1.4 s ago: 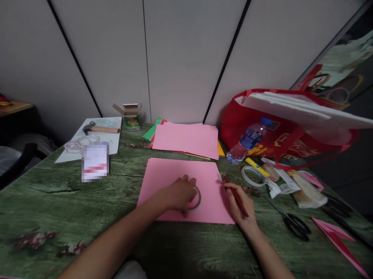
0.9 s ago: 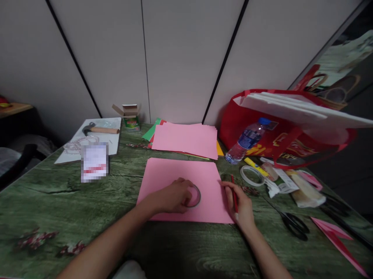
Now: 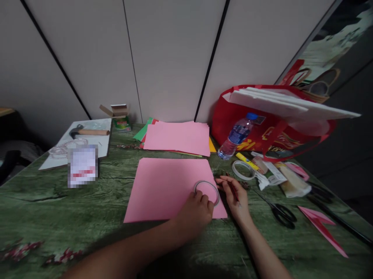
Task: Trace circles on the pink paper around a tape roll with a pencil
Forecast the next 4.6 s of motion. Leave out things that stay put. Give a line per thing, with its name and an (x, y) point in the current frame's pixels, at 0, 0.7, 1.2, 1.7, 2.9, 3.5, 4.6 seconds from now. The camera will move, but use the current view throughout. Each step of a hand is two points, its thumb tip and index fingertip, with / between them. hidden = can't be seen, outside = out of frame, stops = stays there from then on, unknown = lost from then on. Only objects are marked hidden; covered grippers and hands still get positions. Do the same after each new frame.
red pencil: (232, 188) (235, 189) (239, 182) (210, 164) (216, 162) (238, 182) (253, 224)
left hand: (204, 213)/(206, 208) (206, 216)/(205, 207) (215, 215)/(215, 202) (213, 207)/(209, 195) (213, 205)/(212, 194) (212, 205)/(214, 192) (212, 202)/(213, 196)
right hand: (223, 181)/(220, 178) (225, 181)/(223, 176) (230, 175)/(222, 175) (203, 168)/(203, 171) (209, 166)/(209, 166) (229, 182)/(230, 181) (235, 212)/(231, 210)

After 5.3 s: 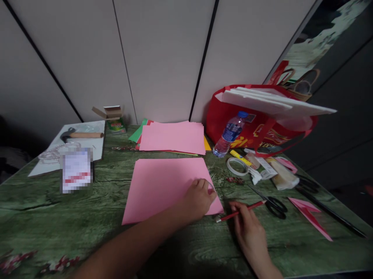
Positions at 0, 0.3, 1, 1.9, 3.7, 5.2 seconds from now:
red pencil: (242, 211) (254, 226) (236, 233) (203, 227) (188, 176) (228, 211)
left hand: (209, 199)/(210, 194) (211, 198)/(209, 196) (209, 194)/(211, 192) (205, 200)/(212, 191) (211, 220)/(221, 208) (199, 196)/(198, 198)
right hand: (235, 212)/(230, 206) (237, 214)/(231, 204) (223, 222)/(216, 214) (197, 212)/(191, 205) (186, 179)/(188, 183) (216, 215)/(215, 205)

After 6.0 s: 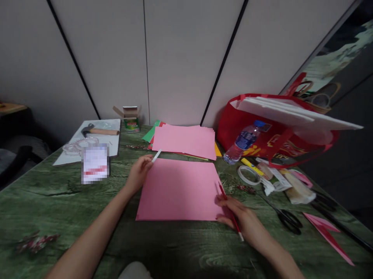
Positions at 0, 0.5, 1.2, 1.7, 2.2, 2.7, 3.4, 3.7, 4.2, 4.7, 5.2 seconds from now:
thin white tape roll: (156, 157) (126, 150) (139, 150) (149, 156) (161, 171) (164, 180) stops
red pencil: (231, 211) (224, 157) (223, 147) (207, 156) (181, 161) (180, 167) (175, 170) (180, 151) (158, 148) (151, 158) (150, 160)
pink paper sheet: (182, 188) (182, 165) (185, 139) stops
left hand: (153, 163)/(152, 165) (126, 153)/(126, 154) (139, 157)/(138, 157) (149, 163)/(149, 163) (159, 181)/(161, 183) (159, 196)/(167, 190) (163, 190)/(168, 188) (164, 191)/(167, 189) stops
right hand: (219, 216)/(217, 207) (221, 156)/(216, 155) (217, 149)/(215, 145) (208, 159)/(204, 157) (179, 163)/(174, 163) (178, 168)/(172, 169) (169, 171)/(166, 170) (173, 153)/(169, 152) (151, 154)/(155, 154) (149, 168)/(147, 166) (149, 169)/(146, 168)

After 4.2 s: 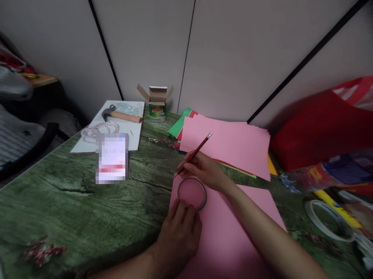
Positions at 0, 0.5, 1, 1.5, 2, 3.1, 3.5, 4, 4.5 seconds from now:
red pencil: (194, 153) (181, 165) (178, 167) (186, 160) (200, 156) (235, 210) (242, 217) (243, 214) (230, 254)
left hand: (194, 222)/(197, 214) (196, 222)/(198, 216) (192, 219)/(196, 216) (193, 220)/(196, 215) (194, 220)/(197, 215) (190, 207)/(197, 204) (197, 200)/(198, 200) (202, 198)/(200, 197) (199, 207)/(202, 198)
right hand: (183, 162)/(187, 161) (176, 179)/(174, 177) (176, 181)/(172, 178) (181, 172)/(179, 171) (191, 169)/(191, 167) (217, 202)/(215, 200) (221, 215)/(217, 211) (227, 211)/(221, 206) (222, 246)/(212, 241)

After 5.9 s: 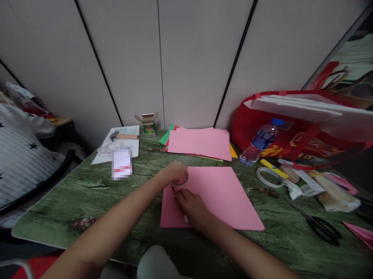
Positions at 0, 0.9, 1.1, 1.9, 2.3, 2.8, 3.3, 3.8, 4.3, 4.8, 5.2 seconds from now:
thin white tape roll: (179, 177) (179, 177) (179, 177) (176, 174) (173, 170) (198, 175) stops
red pencil: (180, 203) (214, 194) (233, 197) (246, 200) (238, 201) (240, 193) (215, 154) (209, 155) (209, 155) (194, 152) (189, 153)
left hand: (177, 179)/(184, 176) (178, 179)/(184, 176) (177, 180)/(186, 175) (175, 187)/(181, 165) (174, 178)/(174, 154) (201, 185)/(200, 170) (198, 185)/(203, 178) (197, 189)/(205, 179) (200, 190)/(208, 179) stops
right hand: (181, 205)/(172, 194) (212, 193)/(200, 185) (221, 203)/(218, 189) (230, 206)/(231, 191) (226, 206)/(226, 191) (233, 191)/(227, 183) (209, 151)/(206, 153) (205, 153)/(201, 157) (203, 155)/(200, 159) (191, 153)/(191, 158) (186, 156)/(189, 161)

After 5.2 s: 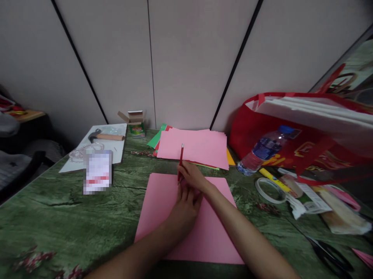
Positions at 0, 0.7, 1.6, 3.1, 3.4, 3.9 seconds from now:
red pencil: (181, 163) (189, 161) (211, 167) (224, 194) (224, 198) (219, 202)
left hand: (195, 207)/(201, 194) (193, 208)/(200, 195) (186, 200)/(202, 195) (194, 195)/(200, 197) stops
right hand: (178, 166)/(181, 172) (185, 164)/(186, 169) (205, 169)/(203, 172) (213, 193)/(211, 194) (215, 198)/(209, 199) (213, 203)/(202, 203)

